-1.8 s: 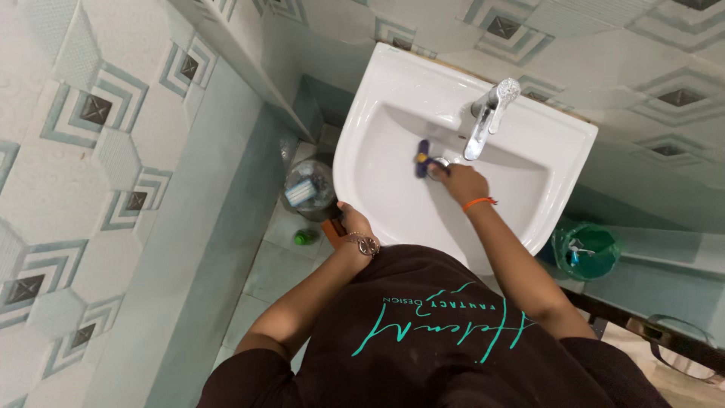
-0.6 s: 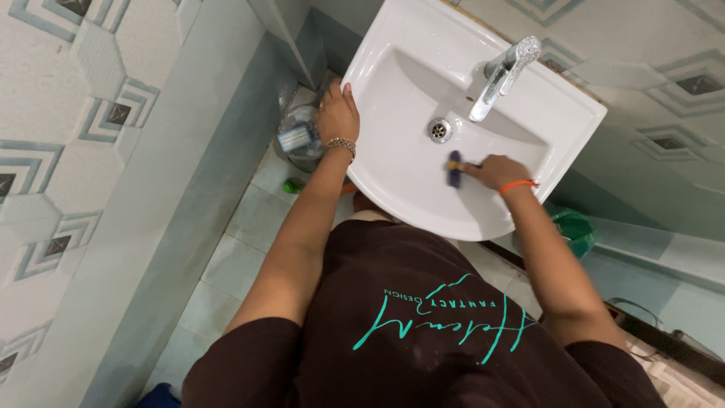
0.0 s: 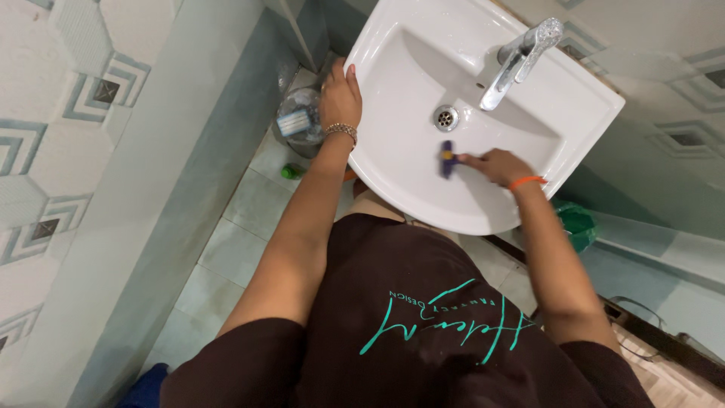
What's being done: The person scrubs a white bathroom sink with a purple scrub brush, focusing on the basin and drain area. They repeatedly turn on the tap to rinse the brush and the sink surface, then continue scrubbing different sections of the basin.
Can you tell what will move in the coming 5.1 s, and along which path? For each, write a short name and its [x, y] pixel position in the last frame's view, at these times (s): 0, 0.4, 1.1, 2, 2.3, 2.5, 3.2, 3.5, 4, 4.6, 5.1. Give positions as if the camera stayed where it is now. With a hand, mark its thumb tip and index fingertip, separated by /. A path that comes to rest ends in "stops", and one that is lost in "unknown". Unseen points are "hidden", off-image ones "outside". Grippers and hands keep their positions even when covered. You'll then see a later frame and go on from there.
purple scrub brush: [462, 159] [395, 127] [424, 151] [389, 132] [438, 179] [468, 187] [468, 175] [443, 163] [446, 164] [390, 126] [502, 173]
right hand: [457, 159]/[481, 179] [395, 130]/[414, 156] [430, 149]/[457, 172] [395, 132]/[420, 157] [443, 172]/[474, 192] [474, 181]/[505, 201] [468, 171]/[495, 195] [447, 161]/[476, 184] [449, 161]/[477, 184] [394, 124]/[421, 149] [500, 172]/[532, 181]

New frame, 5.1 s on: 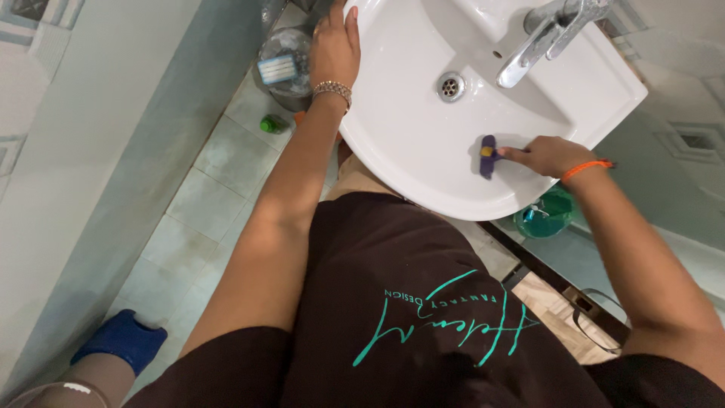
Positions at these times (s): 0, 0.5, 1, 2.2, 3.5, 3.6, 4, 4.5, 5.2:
purple scrub brush: [502, 154] [401, 111] [436, 131] [414, 112] [469, 115] [437, 131] [517, 115] [444, 140] [429, 130]
left hand: [353, 11]/outside [352, 13]/outside [351, 11]/outside [356, 14]/outside [355, 11]/[342, 11] [355, 11]/[343, 3] [357, 9]/outside [356, 9]/[344, 3] [354, 8]/outside
right hand: [500, 154]/[532, 166] [405, 106]/[436, 133] [435, 128]/[464, 155] [419, 110]/[443, 139] [463, 116]/[488, 138] [440, 130]/[466, 156] [501, 122]/[530, 140] [447, 140]/[477, 159] [433, 130]/[455, 148]

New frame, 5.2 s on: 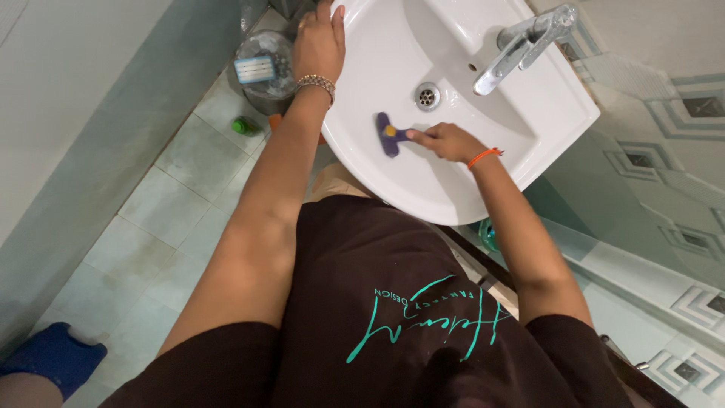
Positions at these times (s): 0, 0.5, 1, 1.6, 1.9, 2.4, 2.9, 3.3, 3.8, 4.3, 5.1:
purple scrub brush: [404, 135] [438, 93] [440, 127] [396, 136] [455, 134] [411, 148] [485, 139] [435, 166] [464, 164] [508, 146] [506, 149]
left hand: [340, 9]/outside [337, 8]/outside [337, 7]/outside [337, 11]/outside [337, 12]/outside [339, 9]/[326, 3] [337, 9]/outside [338, 8]/outside [340, 7]/outside [339, 5]/outside [321, 15]/outside
right hand: [408, 135]/[427, 155] [432, 97]/[458, 111] [434, 130]/[463, 146] [398, 135]/[433, 161] [445, 136]/[476, 150] [413, 148]/[446, 171] [469, 145]/[502, 152] [434, 165]/[473, 180] [458, 165]/[493, 177] [499, 152]/[532, 162] [497, 150]/[512, 148]

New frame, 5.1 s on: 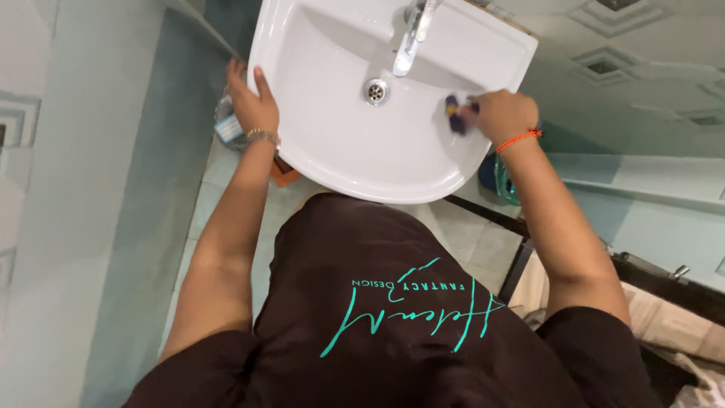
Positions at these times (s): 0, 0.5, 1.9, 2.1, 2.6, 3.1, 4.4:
purple scrub brush: [466, 110] [354, 150] [389, 84] [321, 64] [381, 115] [342, 110] [325, 69]
left hand: [257, 69]/[233, 62] [281, 145]/[275, 156] [277, 138]/[294, 162] [274, 136]/[297, 160] [272, 138]/[284, 171] [270, 138]/[285, 171] [277, 138]/[282, 176]
right hand: [456, 114]/[471, 107] [357, 149]/[354, 145] [386, 88]/[396, 81] [321, 65]/[321, 63] [376, 116]/[381, 114] [341, 107]/[341, 105] [321, 75]/[324, 61]

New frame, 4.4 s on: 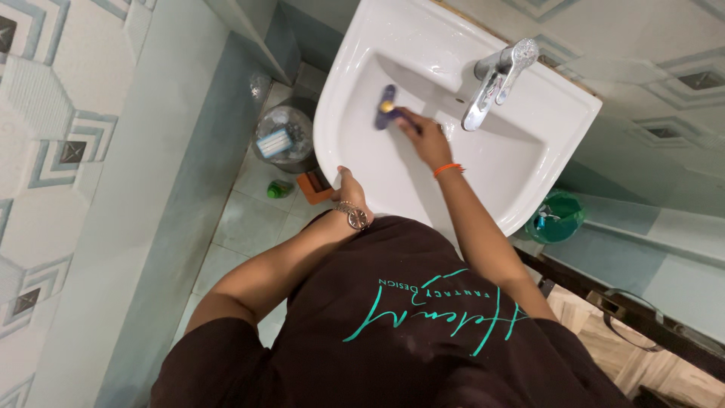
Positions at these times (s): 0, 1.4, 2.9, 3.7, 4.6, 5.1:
purple scrub brush: [399, 113] [393, 172] [457, 198] [467, 177] [457, 154] [462, 159]
left hand: [339, 167]/[334, 200] [341, 167]/[343, 197] [490, 104]/[497, 106] [473, 99]/[485, 107] [398, 113]/[420, 111] [403, 121]/[424, 121]
right hand: [395, 119]/[398, 105] [402, 171]/[396, 174] [456, 213]/[458, 195] [465, 203]/[465, 178] [454, 180]/[466, 155] [463, 184]/[474, 159]

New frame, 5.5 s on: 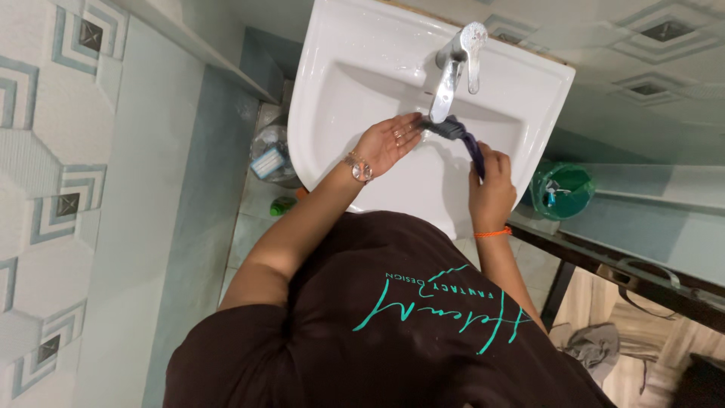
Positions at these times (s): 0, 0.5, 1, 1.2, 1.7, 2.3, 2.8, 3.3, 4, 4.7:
purple scrub brush: [464, 139] [488, 157] [494, 148] [496, 147] [488, 147] [484, 146] stops
left hand: [397, 119]/[417, 117] [420, 113]/[436, 116] [423, 111]/[441, 112] [423, 112]/[443, 112] [408, 114]/[423, 110] [412, 103]/[431, 97] [398, 86]/[415, 73] [414, 106]/[433, 100] [411, 104]/[438, 101] [420, 86]/[462, 85]
right hand: [472, 166]/[482, 144] [488, 180]/[503, 165] [493, 179]/[506, 164] [494, 178]/[506, 165] [491, 178]/[500, 164] stops

